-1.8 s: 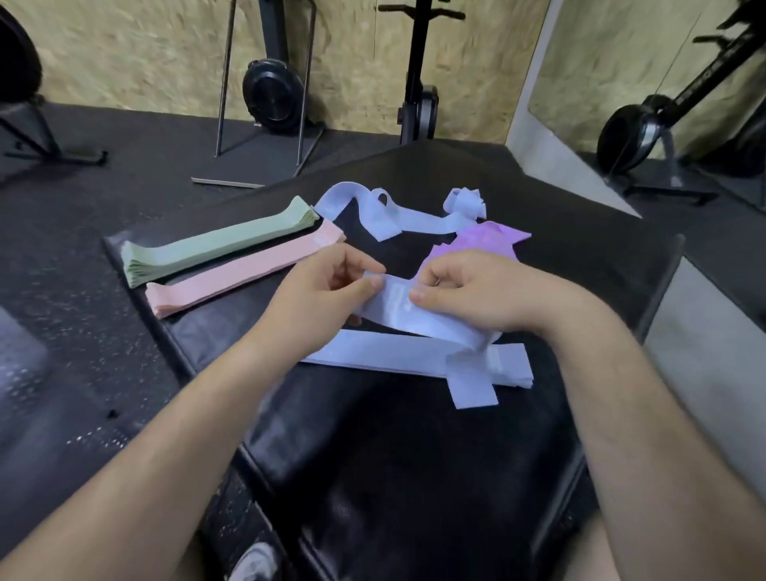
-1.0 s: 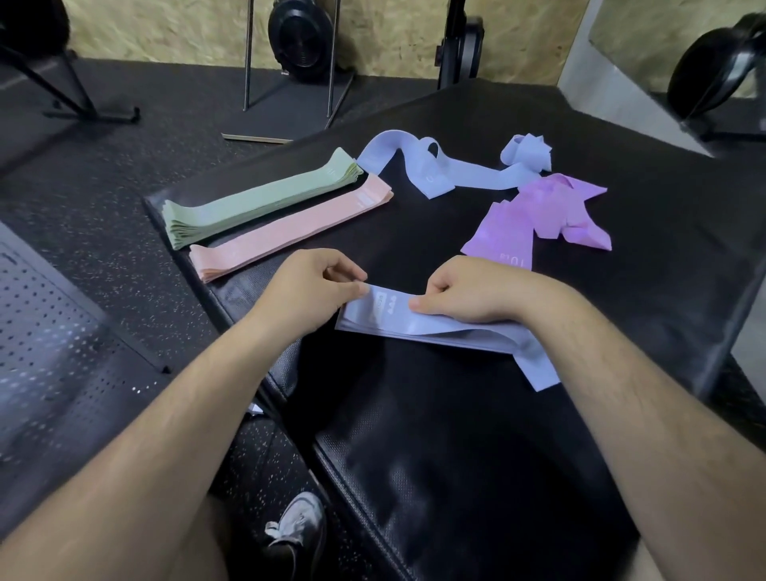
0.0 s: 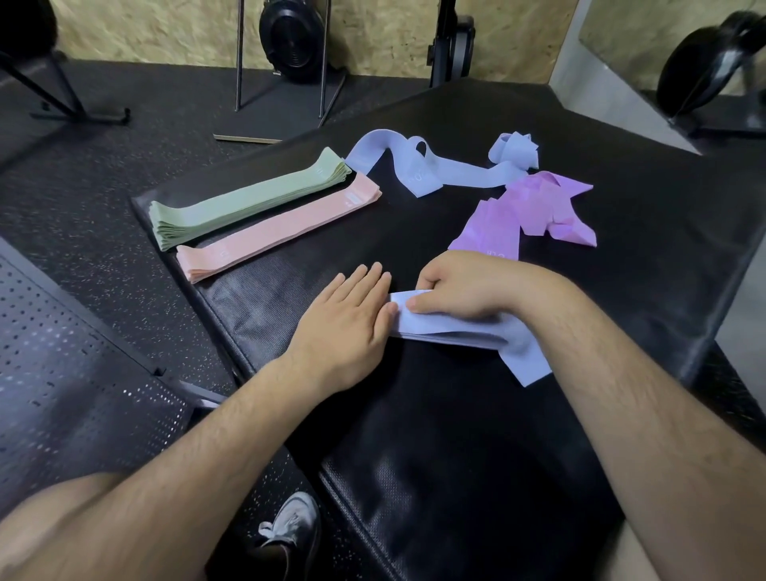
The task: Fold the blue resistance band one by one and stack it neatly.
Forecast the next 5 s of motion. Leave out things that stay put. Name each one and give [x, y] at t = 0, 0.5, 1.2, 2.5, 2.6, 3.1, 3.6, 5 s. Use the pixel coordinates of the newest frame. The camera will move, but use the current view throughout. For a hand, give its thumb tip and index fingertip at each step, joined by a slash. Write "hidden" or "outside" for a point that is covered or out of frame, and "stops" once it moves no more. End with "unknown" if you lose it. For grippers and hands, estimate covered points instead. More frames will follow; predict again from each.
blue resistance band: [455, 323] [457, 313] [465, 328] [445, 312] [444, 311] [440, 314] [452, 317] [440, 317]
left hand: [392, 304]/[384, 271] [398, 304]/[385, 265] [443, 316]/[437, 279] [508, 332]/[506, 289] [510, 333]/[504, 285] [509, 330]/[503, 284] [532, 331]/[527, 291] [532, 301]/[539, 268]
right hand: [406, 301]/[426, 311] [434, 299]/[472, 304] [442, 309]/[475, 312] [509, 318]/[543, 316] [508, 318]/[546, 317] [526, 316]/[542, 319] [546, 322]/[558, 325] [557, 298]/[542, 275]

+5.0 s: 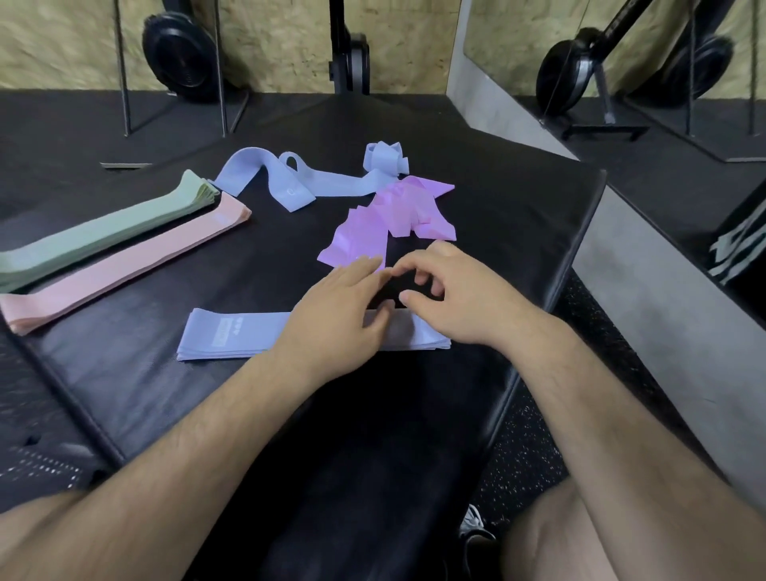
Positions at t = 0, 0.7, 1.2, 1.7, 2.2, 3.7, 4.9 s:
blue resistance band: [266, 161] [266, 161] [266, 162] [280, 203] [289, 240] [340, 331] [352, 328]
left hand: [384, 300]/[391, 267] [262, 223]/[263, 208] [263, 219]/[266, 213] [302, 247]/[306, 217] [251, 242]/[271, 221] [203, 294]/[204, 291] [232, 316]/[234, 285]
right hand: [403, 293]/[389, 274] [300, 215]/[279, 209] [316, 220]/[302, 216] [314, 250]/[281, 233] [285, 235]/[265, 215] [234, 303]/[269, 313] [249, 319]/[273, 322]

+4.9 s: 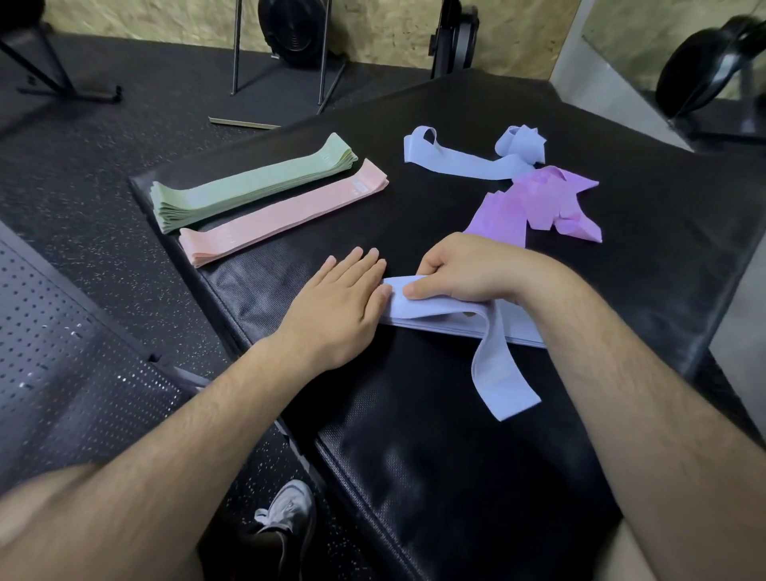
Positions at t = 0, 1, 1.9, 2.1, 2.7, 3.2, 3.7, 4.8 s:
blue resistance band: [479, 316] [475, 317] [468, 307] [463, 305] [481, 320] [477, 308] [482, 312] [432, 302]
left hand: [384, 284]/[381, 253] [401, 291]/[395, 243] [430, 301]/[425, 262] [431, 300]/[425, 261] [477, 306]/[473, 272] [474, 304]/[472, 266] [481, 310]/[472, 274] [527, 326]/[534, 287]
right hand: [404, 290]/[425, 297] [428, 299]/[464, 299] [458, 292]/[503, 296] [474, 292]/[525, 294] [476, 303]/[518, 304] [501, 299]/[525, 305] [510, 310]/[546, 310] [579, 321]/[577, 318]

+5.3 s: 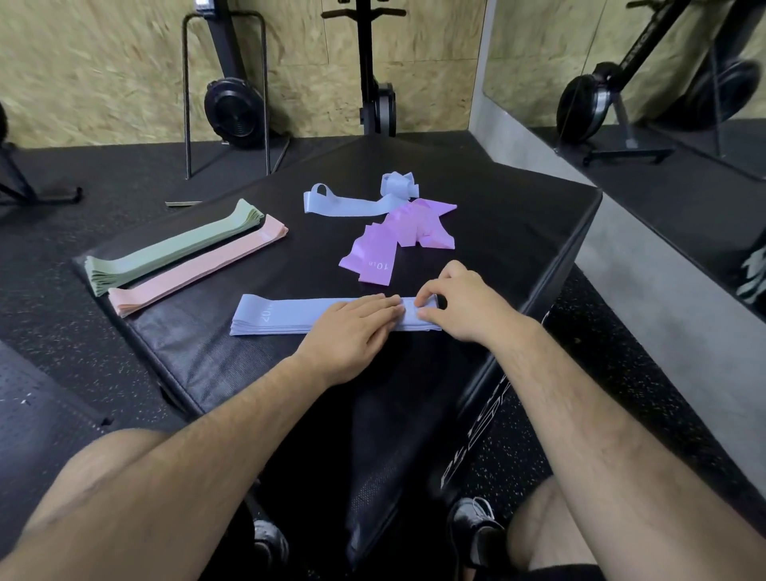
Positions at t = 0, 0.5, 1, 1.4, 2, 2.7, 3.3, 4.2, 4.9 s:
blue resistance band: [321, 313] [344, 322] stops
blue resistance band: [400, 184] [400, 184] [400, 184] [401, 183] [368, 181] [305, 214] [281, 170] [214, 189] [357, 304]
blue resistance band: [351, 206] [351, 206] [351, 206] [351, 206] [358, 190] [293, 232] [286, 232] stops
left hand: [389, 322]/[398, 312] [384, 276]/[391, 255] [373, 224]/[380, 211] [388, 207]/[406, 187] [347, 179]/[351, 187] [276, 198]/[285, 183] [252, 127]/[245, 102] outside [238, 256]/[234, 268]
right hand: [417, 309]/[417, 305] [399, 268]/[395, 253] [393, 224]/[387, 211] [407, 210]/[402, 198] [393, 206]/[389, 196] [322, 207]/[319, 194] [271, 108]/[273, 111] [156, 14]/[150, 34] [273, 270]/[297, 287]

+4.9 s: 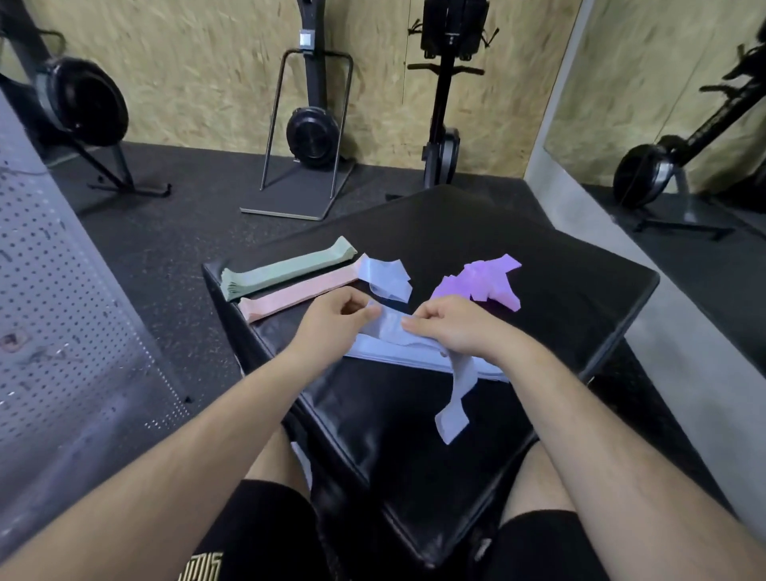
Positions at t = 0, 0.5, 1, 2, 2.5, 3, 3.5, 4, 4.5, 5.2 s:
blue resistance band: [452, 353] [419, 358] [416, 363] [422, 349] [411, 347] [416, 356] [427, 351] [428, 347] [448, 352] [414, 344]
left hand: [378, 305]/[374, 314] [359, 317]/[358, 310] [352, 325]/[352, 317] [369, 336]/[364, 319] [372, 336]/[362, 318] [399, 346]/[397, 328] [405, 347]/[399, 327] [408, 345]/[399, 327] [439, 345]/[441, 328] [448, 349]/[444, 331]
right hand: [404, 321]/[416, 335] [381, 327]/[393, 332] [374, 334]/[386, 340] [385, 335]/[407, 337] [402, 339]/[428, 341] [404, 340]/[423, 346] [424, 339]/[444, 348] [445, 345]/[468, 348] [450, 347]/[464, 353] [474, 348]/[477, 350]

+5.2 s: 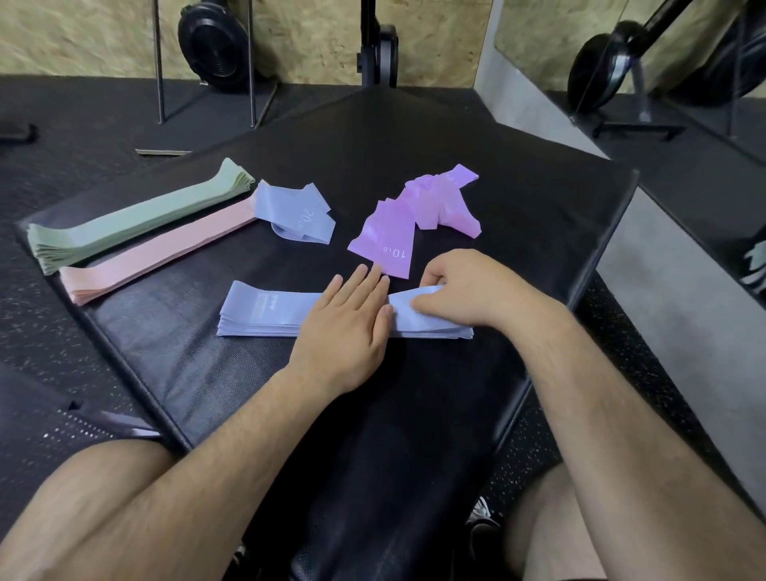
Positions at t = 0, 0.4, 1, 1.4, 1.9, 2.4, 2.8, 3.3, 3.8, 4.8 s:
blue resistance band: [296, 211] [296, 211] [296, 211] [296, 211] [296, 211] [305, 204] [337, 202] [315, 112] [379, 196] [383, 308]
left hand: [385, 305]/[380, 278] [394, 305]/[397, 275] [422, 316]/[422, 284] [417, 300]/[417, 277] [303, 241]/[311, 244] [306, 248]/[331, 235] [307, 214]/[328, 201] outside unknown
right hand: [421, 298]/[427, 300] [428, 303]/[439, 303] [462, 305]/[458, 298] [430, 282]/[425, 272] [350, 262]/[325, 243] [348, 234]/[327, 220] [360, 192]/[337, 188] outside unknown

